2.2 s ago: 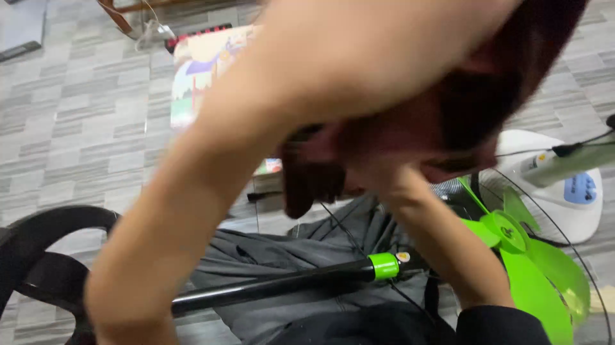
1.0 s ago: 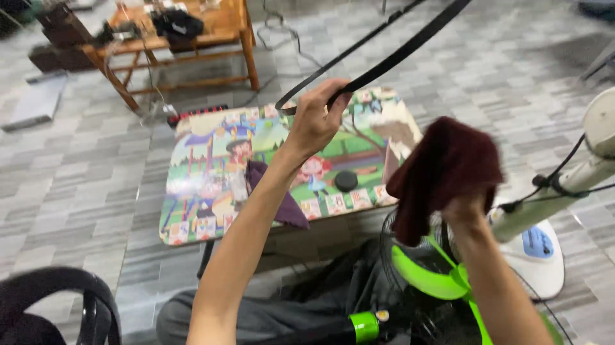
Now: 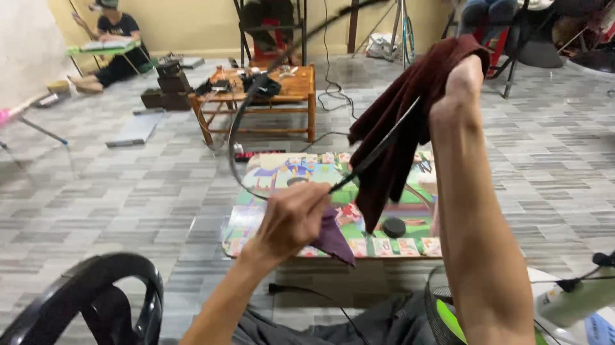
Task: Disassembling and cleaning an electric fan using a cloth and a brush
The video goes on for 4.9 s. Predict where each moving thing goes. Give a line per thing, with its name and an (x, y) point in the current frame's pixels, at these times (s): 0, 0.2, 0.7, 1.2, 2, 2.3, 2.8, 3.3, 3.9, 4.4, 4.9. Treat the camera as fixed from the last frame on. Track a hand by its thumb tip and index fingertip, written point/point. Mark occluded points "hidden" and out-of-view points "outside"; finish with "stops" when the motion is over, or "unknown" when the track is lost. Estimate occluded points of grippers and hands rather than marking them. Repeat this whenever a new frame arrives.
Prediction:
black plastic fan guard ring: (336, 101) (325, 120) (316, 129) (332, 134) (283, 93) (284, 122) (297, 121) (281, 152) (271, 172) (297, 169) (272, 184)
maroon cloth: (413, 120) (409, 111) (368, 139) (396, 112) (298, 180) (313, 148) (332, 162) (304, 177) (329, 156) (350, 143) (295, 187)
left hand: (329, 190)/(336, 193) (319, 172)/(326, 175) (310, 206)/(316, 205) (259, 237)/(263, 227) (264, 203)/(270, 199) (245, 225)/(251, 223) (263, 211)/(264, 193) (288, 192)/(274, 209) (269, 236)/(250, 253) (255, 251)/(247, 254) (287, 198)/(283, 211)
right hand: (448, 66)/(423, 61) (420, 93)/(410, 85) (402, 75)/(395, 77) (437, 43)/(422, 52) (301, 162)/(289, 160) (340, 101)/(325, 105) (345, 115)/(336, 121) (317, 154)/(304, 154) (348, 108)/(329, 118) (358, 102)/(343, 109) (305, 142)/(288, 152)

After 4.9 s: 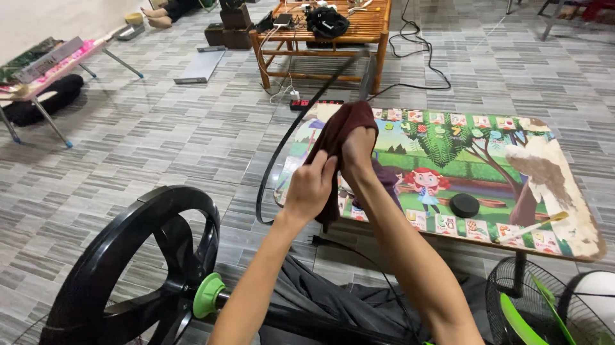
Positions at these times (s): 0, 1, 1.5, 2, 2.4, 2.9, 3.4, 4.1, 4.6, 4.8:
black plastic fan guard ring: (317, 139) (305, 145) (318, 162) (313, 121) (299, 152) (299, 127) (276, 145) (297, 143) (281, 143) (290, 152)
maroon cloth: (342, 144) (329, 154) (371, 132) (329, 148) (308, 165) (319, 98) (288, 195) (314, 127) (292, 187) (291, 184)
left hand: (333, 156)/(328, 169) (310, 192)/(304, 204) (301, 234)/(294, 242) (311, 180)/(316, 180) (297, 196)/(304, 207) (292, 226)/(293, 237) (277, 212)/(285, 222) (285, 243)/(288, 243) (276, 196)/(284, 186) (277, 193)/(288, 190)
right hand: (359, 92)/(339, 103) (339, 129)/(334, 124) (373, 77)/(362, 88) (326, 135)/(323, 128) (309, 145)/(302, 145) (317, 58)/(302, 70) (281, 184)/(275, 185) (317, 94)/(305, 101) (285, 178)/(274, 184) (285, 180)/(280, 192)

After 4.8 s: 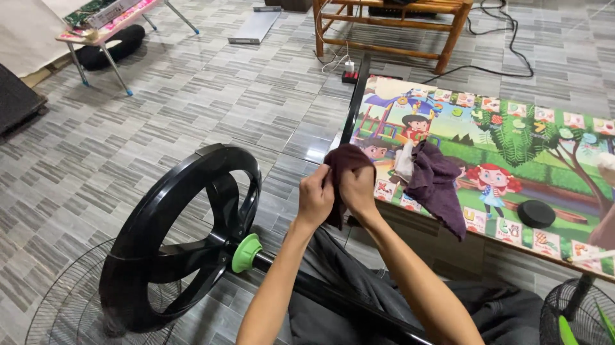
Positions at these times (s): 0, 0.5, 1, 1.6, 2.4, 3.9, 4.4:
black plastic fan guard ring: (349, 134) (350, 129) (338, 120) (342, 125) (321, 129) (323, 158) (321, 152)
maroon cloth: (346, 168) (359, 138) (345, 169) (347, 151) (341, 172) (340, 168) (354, 167)
left hand: (327, 174)/(338, 173) (351, 201)/(348, 216) (330, 192)/(334, 203) (332, 203)/(335, 216) (328, 207)/(333, 217) (322, 223)/(323, 230) (317, 237)/(321, 228)
right hand: (340, 163)/(333, 174) (376, 85)/(368, 94) (335, 160)/(327, 165) (354, 142)/(353, 141) (336, 166)/(325, 172) (352, 144)/(347, 151) (374, 132)/(361, 139)

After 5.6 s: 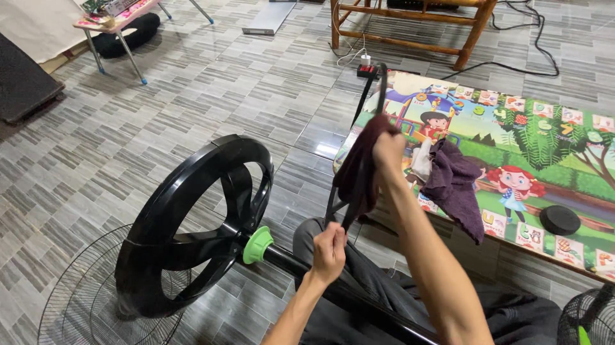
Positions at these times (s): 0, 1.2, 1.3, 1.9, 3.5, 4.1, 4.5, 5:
black plastic fan guard ring: (357, 149) (357, 144) (344, 145) (343, 140) (411, 120) (394, 121) (446, 175) (383, 179)
maroon cloth: (365, 163) (375, 133) (359, 156) (339, 196) (503, 204) (378, 213) (344, 194) (374, 172)
left hand: (341, 228)/(345, 240) (335, 253)/(336, 251) (329, 239)/(331, 235) (323, 214)/(326, 212) (334, 198)/(343, 191) (318, 175)/(326, 169) (336, 197)/(344, 193) (356, 220)/(366, 208)
right hand: (377, 128)/(368, 134) (392, 88)/(373, 98) (365, 122)/(351, 125) (336, 183)/(329, 193) (515, 185)/(468, 213) (393, 172)/(379, 174) (343, 182)/(338, 186) (374, 136)/(371, 139)

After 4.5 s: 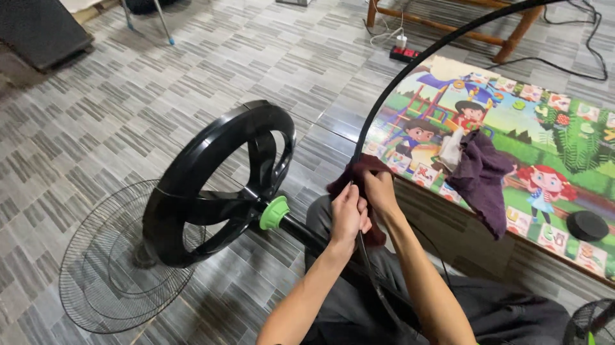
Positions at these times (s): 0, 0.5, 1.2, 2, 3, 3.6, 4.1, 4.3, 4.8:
black plastic fan guard ring: (471, 177) (405, 174) (469, 219) (482, 219) (508, 263) (516, 182) (597, 273) (578, 240) (496, 225)
maroon cloth: (361, 184) (396, 165) (392, 174) (383, 182) (405, 169) (388, 175) (382, 187) (378, 193) (392, 182)
left hand: (353, 186)/(361, 183) (372, 212)/(384, 202) (356, 226)/(363, 210) (353, 241)/(361, 226) (354, 274)/(368, 258) (379, 229)/(383, 202) (366, 194)/(361, 215) (371, 199)/(371, 219) (381, 228)/(382, 254)
right hand: (361, 172)/(356, 175) (401, 128)/(398, 131) (412, 147)/(414, 150) (405, 161)/(400, 155) (440, 140)/(425, 143) (407, 149)/(399, 153) (376, 176)/(373, 172) (376, 189)/(375, 178) (404, 158)/(396, 163)

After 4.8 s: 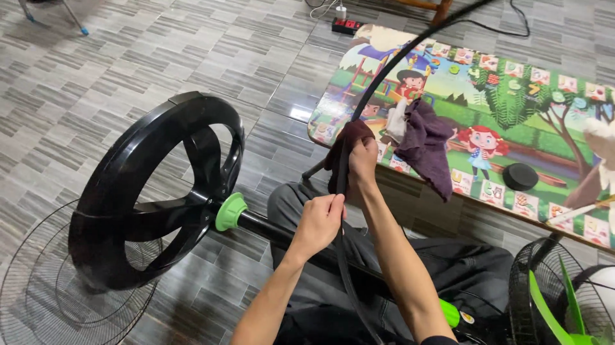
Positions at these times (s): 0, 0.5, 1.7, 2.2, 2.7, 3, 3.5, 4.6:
black plastic fan guard ring: (442, 177) (425, 175) (431, 179) (436, 187) (447, 192) (444, 195) (435, 208) (431, 205)
maroon cloth: (348, 151) (332, 179) (325, 167) (335, 153) (345, 155) (334, 169) (352, 151) (337, 167)
left hand: (340, 196)/(344, 221) (323, 189)/(327, 212) (320, 206)/(321, 231) (325, 227)/(323, 249) (322, 187)/(321, 201) (316, 165)/(318, 187) (320, 180)/(319, 193) (315, 186)/(314, 200)
right hand: (356, 127)/(349, 133) (336, 170)/(330, 170) (336, 149)/(329, 150) (354, 116)/(344, 122) (349, 139)/(345, 148) (335, 154)/(330, 161) (361, 129)/(358, 130) (338, 149)/(333, 151)

